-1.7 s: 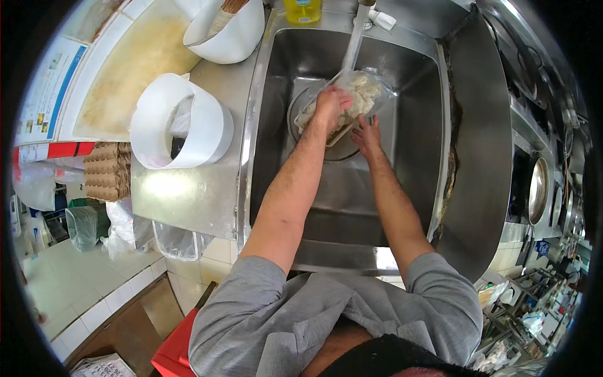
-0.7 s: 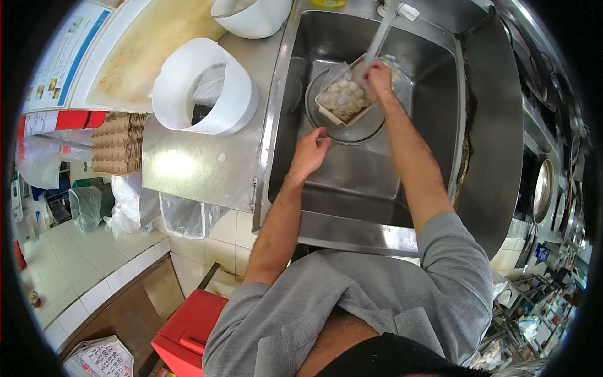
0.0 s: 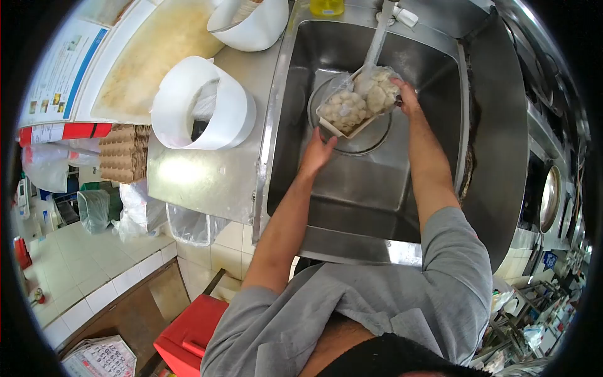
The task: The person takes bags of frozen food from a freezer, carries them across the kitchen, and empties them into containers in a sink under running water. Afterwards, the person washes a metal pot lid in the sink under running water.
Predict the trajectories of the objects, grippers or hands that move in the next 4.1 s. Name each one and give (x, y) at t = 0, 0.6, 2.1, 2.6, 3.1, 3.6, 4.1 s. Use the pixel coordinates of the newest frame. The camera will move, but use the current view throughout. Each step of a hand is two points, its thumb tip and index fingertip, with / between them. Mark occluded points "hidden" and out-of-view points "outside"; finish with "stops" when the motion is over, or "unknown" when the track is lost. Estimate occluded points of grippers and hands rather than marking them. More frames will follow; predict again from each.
left hand: (336, 138)/(320, 123) (329, 114)/(315, 105) (325, 123)/(321, 118) stops
right hand: (391, 76)/(392, 78) (397, 89)/(403, 86) (390, 87)/(389, 84) (381, 82)/(384, 77) stops

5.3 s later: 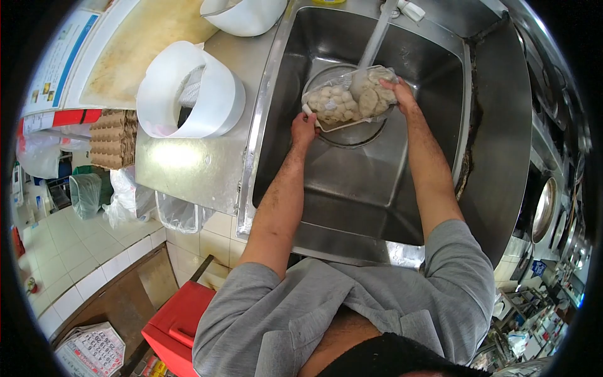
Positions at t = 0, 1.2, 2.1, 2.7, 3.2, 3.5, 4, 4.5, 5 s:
cream plastic tub with bags of frozen food: (350, 99) (350, 99) (350, 99) (349, 99) (350, 98) (351, 98) (351, 99) (369, 112) (289, 148)
left hand: (314, 112)/(312, 113) (314, 110)/(312, 112) (314, 110)/(313, 112) (245, 135)/(220, 136) (275, 91)/(259, 79) (318, 110)/(303, 102) (317, 111)/(313, 107) (321, 111)/(316, 110) (197, 157)/(204, 148)
right hand: (380, 77)/(385, 75) (381, 79)/(386, 76) (382, 79)/(386, 77) (381, 79)/(384, 75) (383, 79)/(385, 77) (384, 80)/(387, 78) (383, 80)/(396, 78) (406, 101)/(402, 97) (369, 168)/(362, 150)

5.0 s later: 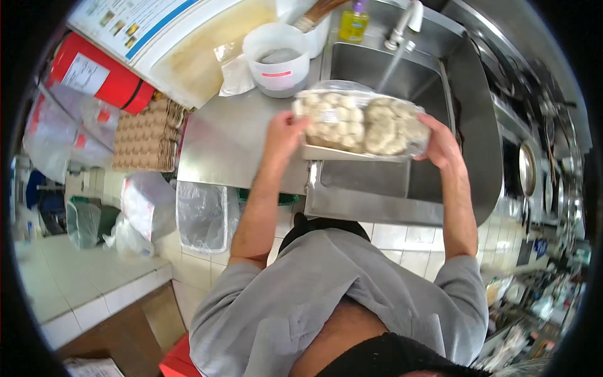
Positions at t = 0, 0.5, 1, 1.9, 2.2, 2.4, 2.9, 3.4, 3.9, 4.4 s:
cream plastic tub with bags of frozen food: (360, 124) (223, 131) (216, 128) stops
round metal pot lid: (337, 87) (337, 87) (337, 87) (368, 138) (367, 136) (365, 133) (361, 133) (358, 137) (352, 134) (362, 135)
left hand: (311, 116)/(307, 116) (177, 150)/(179, 151) (256, 161)/(234, 157) (315, 156)/(300, 142) (359, 130)/(341, 115) (344, 129)/(337, 116) (344, 127)/(338, 119) (350, 129)/(343, 121) (353, 131)/(348, 124) (352, 132)/(348, 125)
right hand: (423, 113)/(411, 114) (263, 89)/(265, 83) (394, 67)/(393, 66) (358, 141)/(359, 140) (355, 144)/(355, 141) (373, 118)/(373, 115) (405, 37)/(406, 39) (270, 50)/(259, 43) (272, 61)/(263, 57) (283, 56)/(278, 52)

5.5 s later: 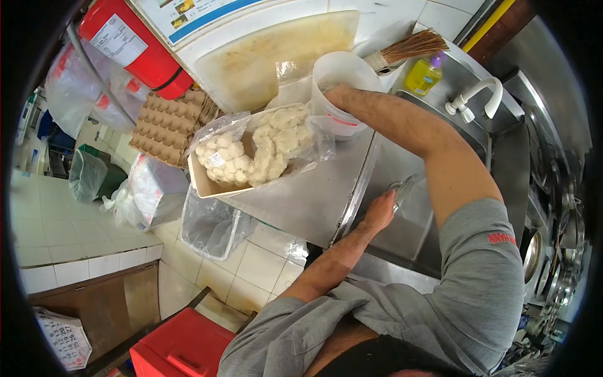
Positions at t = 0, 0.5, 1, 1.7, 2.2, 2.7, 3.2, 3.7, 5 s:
round metal pot lid: (400, 195) (400, 195) (400, 194) (392, 207) (395, 218) (409, 216) (422, 219) (451, 217) (443, 205)
dark green scouring pad bundle: hidden hidden (356, 108) (415, 70) (415, 198) (409, 202) (423, 190) (467, 182) (442, 161)
left hand: (394, 201)/(392, 192) (394, 200)/(392, 192) (392, 200)/(392, 192) (384, 202)/(395, 187) (398, 204)/(396, 193) (405, 204)/(401, 202) (415, 206)/(420, 192) (440, 203)/(442, 189) (430, 191)/(430, 183)

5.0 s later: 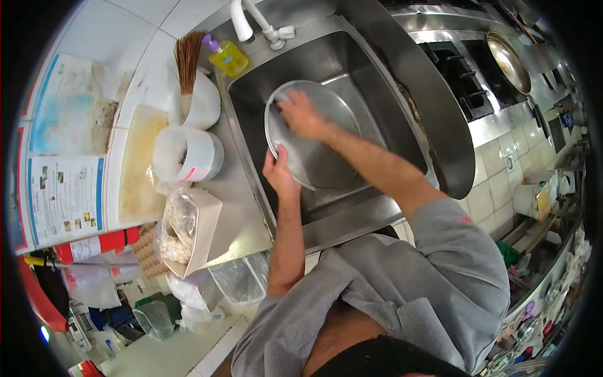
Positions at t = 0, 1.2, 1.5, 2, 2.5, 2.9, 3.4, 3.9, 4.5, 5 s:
round metal pot lid: (314, 135) (293, 132) (286, 140) (299, 138) (315, 155) (336, 147) (322, 155) (322, 145) (324, 142) (318, 146)
dark green scouring pad bundle: (285, 102) (298, 144) (307, 171) (286, 164) (329, 172) (339, 162) (341, 93) (293, 141) (296, 139) (330, 115)
left hand: (281, 144)/(280, 136) (268, 148)/(269, 142) (263, 150)/(262, 143) (271, 146)/(272, 141) (303, 149)/(288, 145) (332, 174)/(329, 164) (306, 153)/(303, 147) (311, 155)/(304, 148) (312, 158)/(307, 146) (313, 166)/(305, 154)
right hand: (294, 103)/(290, 94) (294, 144)/(296, 142) (312, 166)/(312, 161) (286, 161)/(286, 154) (333, 178)/(321, 165) (348, 164)/(333, 161) (337, 104)/(333, 86) (301, 120)/(294, 113) (289, 118)/(288, 109) (320, 93)/(315, 94)

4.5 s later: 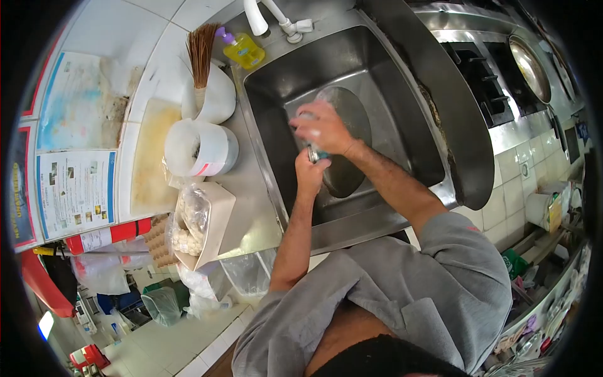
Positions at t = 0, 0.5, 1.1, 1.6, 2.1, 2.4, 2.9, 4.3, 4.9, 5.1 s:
round metal pot lid: (341, 142) (335, 147) (331, 149) (319, 142) (320, 142) (323, 145) (323, 159) (284, 170) (270, 174) (270, 173)
dark green scouring pad bundle: (313, 139) (348, 113) (353, 112) (352, 122) (330, 139) (332, 162) (353, 101) (329, 118) (327, 127) (346, 170)
left hand: (328, 158)/(324, 145) (329, 167)/(322, 154) (317, 162)/(310, 154) (298, 152)/(290, 144) (310, 152)/(305, 153) (316, 157)/(311, 157) (300, 177)/(294, 171) (254, 199)/(249, 191) (247, 200)/(241, 192) (247, 197)/(241, 189)
right hand: (306, 117)/(305, 108) (339, 90)/(333, 90) (335, 86)/(330, 87) (344, 102)/(346, 98) (328, 109)/(338, 110) (324, 140)/(325, 141) (337, 87)/(340, 76) (316, 104)/(320, 95) (315, 118)/(317, 108) (334, 149)/(336, 140)

